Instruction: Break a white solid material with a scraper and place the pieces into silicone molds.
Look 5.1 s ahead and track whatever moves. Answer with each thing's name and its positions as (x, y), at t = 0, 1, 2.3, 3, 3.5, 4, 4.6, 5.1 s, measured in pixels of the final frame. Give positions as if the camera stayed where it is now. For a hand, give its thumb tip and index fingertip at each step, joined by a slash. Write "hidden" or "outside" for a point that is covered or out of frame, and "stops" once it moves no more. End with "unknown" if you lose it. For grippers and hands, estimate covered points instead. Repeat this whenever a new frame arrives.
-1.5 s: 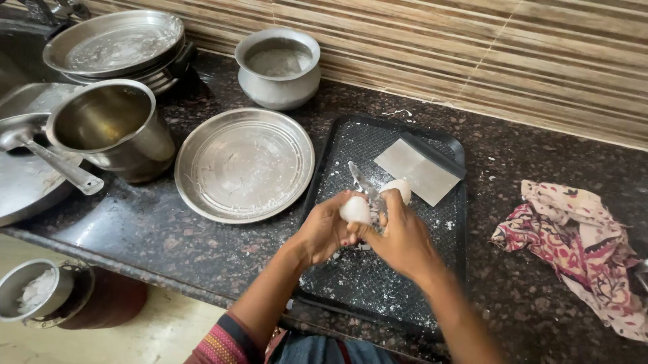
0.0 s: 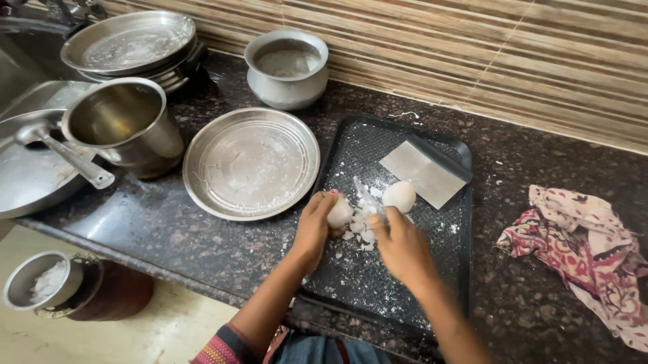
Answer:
white waxy lump: (339, 212) (341, 219) (348, 200) (348, 203) (347, 200) (342, 195) (347, 195) (336, 196)
small knife with blue handle: (371, 202) (354, 204) (350, 196) (359, 190) (352, 189) (351, 188) (348, 193) (367, 188)
left hand: (331, 193)/(341, 200) (336, 194)/(346, 199) (341, 177)/(353, 189) (337, 179)/(355, 185) (345, 186)/(356, 190) (322, 177)/(339, 184) (326, 174)/(345, 181) (321, 170)/(341, 183)
right hand: (373, 218)/(382, 222) (370, 215)/(367, 216) (347, 207)/(364, 211) (342, 215)/(364, 207) (343, 207)/(365, 209) (347, 203)/(362, 210) (347, 202)/(359, 212) (381, 182)/(391, 212)

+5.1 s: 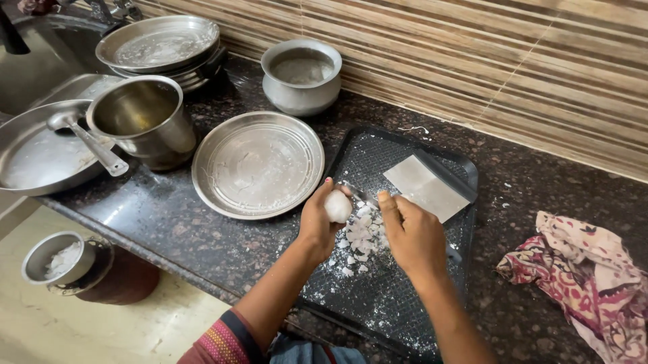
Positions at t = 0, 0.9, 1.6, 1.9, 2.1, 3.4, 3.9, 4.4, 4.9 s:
white waxy lump: (338, 206) (352, 214) (352, 217) (354, 214) (353, 211) (343, 207) (337, 208) (340, 205) (343, 200)
small knife with blue handle: (369, 200) (370, 196) (368, 194) (365, 198) (365, 196) (351, 194) (333, 189) (338, 192) (361, 185)
left hand: (326, 179)/(345, 194) (345, 185)/(362, 203) (349, 183)/(361, 199) (335, 171)/(370, 191) (329, 169)/(373, 193) (318, 169)/(357, 179) (313, 165)/(336, 198) (314, 165)/(345, 195) (336, 177)/(346, 171)
right hand: (381, 196)/(390, 226) (377, 205)/(382, 203) (361, 217)/(379, 210) (340, 227)/(372, 204) (341, 223)/(370, 191) (335, 218)/(358, 202) (334, 214)/(357, 196) (340, 210)/(354, 211) (375, 197)/(373, 199)

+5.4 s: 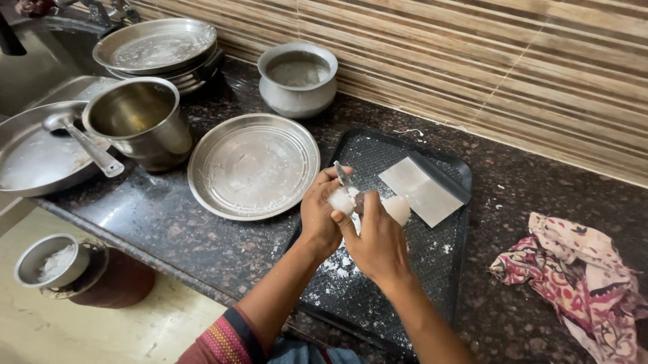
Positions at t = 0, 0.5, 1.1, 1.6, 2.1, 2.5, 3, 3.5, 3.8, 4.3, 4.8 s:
white waxy lump: (341, 200) (347, 202) (330, 206) (313, 203) (338, 195) (350, 208) (359, 207) (357, 201) (360, 200) (345, 196) (352, 211)
small knife with blue handle: (349, 187) (352, 190) (339, 195) (321, 193) (383, 195) (381, 184) (368, 190) (363, 187) (364, 187) (370, 192) (359, 191)
left hand: (336, 181)/(347, 171) (337, 186)/(350, 174) (323, 174)/(330, 183) (315, 163)/(315, 177) (330, 166)/(338, 178) (339, 168)/(359, 188) (354, 167)/(375, 186) (349, 161)/(368, 182) (351, 163)/(371, 184) (329, 159)/(352, 175) (338, 168)/(364, 192)
right hand: (335, 213)/(358, 210) (343, 206)/(361, 216) (327, 215)/(341, 213) (314, 205)/(332, 217) (358, 207)/(388, 201) (384, 200)/(386, 198) (346, 214)/(376, 189) (349, 209)/(371, 207) (348, 209)/(369, 204) (380, 213)/(377, 212) (362, 209)/(376, 214)

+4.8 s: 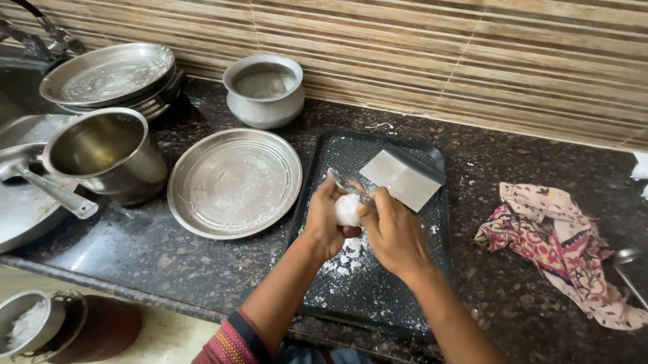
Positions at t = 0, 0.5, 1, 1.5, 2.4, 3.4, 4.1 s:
white waxy lump: (348, 209) (349, 212) (347, 209) (343, 205) (338, 200) (347, 205) (334, 201)
small knife with blue handle: (351, 189) (353, 195) (348, 193) (345, 192) (358, 187) (353, 188) (337, 190)
left hand: (327, 171)/(357, 189) (328, 174)/(363, 191) (322, 177)/(345, 190) (307, 175)/(337, 186) (306, 167)/(338, 186) (315, 167)/(351, 184) (299, 174)/(339, 186)
right hand: (358, 206)/(372, 209) (341, 225)/(361, 189) (343, 215)/(365, 213) (345, 212)/(358, 212) (377, 191)/(376, 197) (342, 213)/(362, 193) (339, 213)/(346, 220)

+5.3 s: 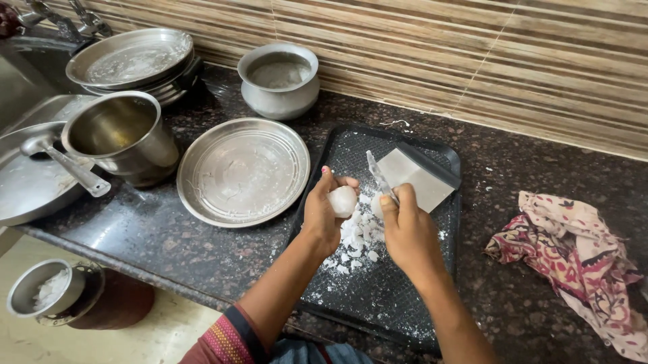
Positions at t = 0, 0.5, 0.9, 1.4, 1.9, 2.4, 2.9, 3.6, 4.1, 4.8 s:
white waxy lump: (342, 201) (356, 204) (352, 202) (351, 204) (355, 204) (359, 208) (354, 209) (359, 222) (355, 216) (349, 218)
small knife with blue handle: (382, 181) (374, 182) (368, 190) (357, 191) (362, 190) (367, 192) (369, 195) (366, 205) (363, 202) (356, 203)
left hand: (323, 168)/(353, 184) (344, 174)/(363, 182) (336, 163)/(375, 179) (341, 177)/(361, 188) (337, 179)/(368, 186) (348, 186)/(369, 187) (345, 177)/(356, 182) (352, 178)/(373, 203) (337, 170)/(360, 186) (319, 178)/(341, 200)
right hand: (384, 198)/(393, 198) (380, 196)/(382, 206) (346, 215)/(368, 205) (346, 210)/(360, 192) (351, 210)/(365, 222) (363, 213)/(375, 224) (384, 208)/(385, 198) (354, 240)/(383, 219) (346, 232)/(375, 227) (346, 229)/(367, 229)

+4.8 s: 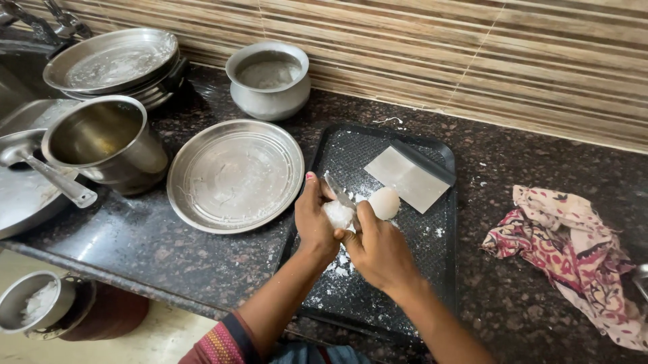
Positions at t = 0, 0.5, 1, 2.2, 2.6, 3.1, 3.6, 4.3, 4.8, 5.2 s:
white waxy lump: (338, 214) (335, 200) (332, 234) (326, 232) (329, 235) (325, 240) (328, 240) (329, 237) stops
small knife with blue handle: (344, 199) (353, 196) (366, 202) (351, 234) (349, 227) (344, 248) (341, 241) (340, 235) (342, 242) (341, 236)
left hand: (306, 175)/(329, 197) (309, 172)/(328, 182) (325, 196)/(333, 210) (330, 245)/(321, 220) (333, 250)/(319, 225) (327, 254)/(320, 227) stops
right hand: (335, 226)/(356, 225) (366, 213)/(362, 218) (367, 227)/(370, 218) (356, 257)/(365, 257) (354, 256)/(362, 246) (348, 272)/(360, 277) (348, 268)/(356, 269) (341, 258)/(349, 257) (350, 274)/(358, 274) (346, 259)/(357, 263)

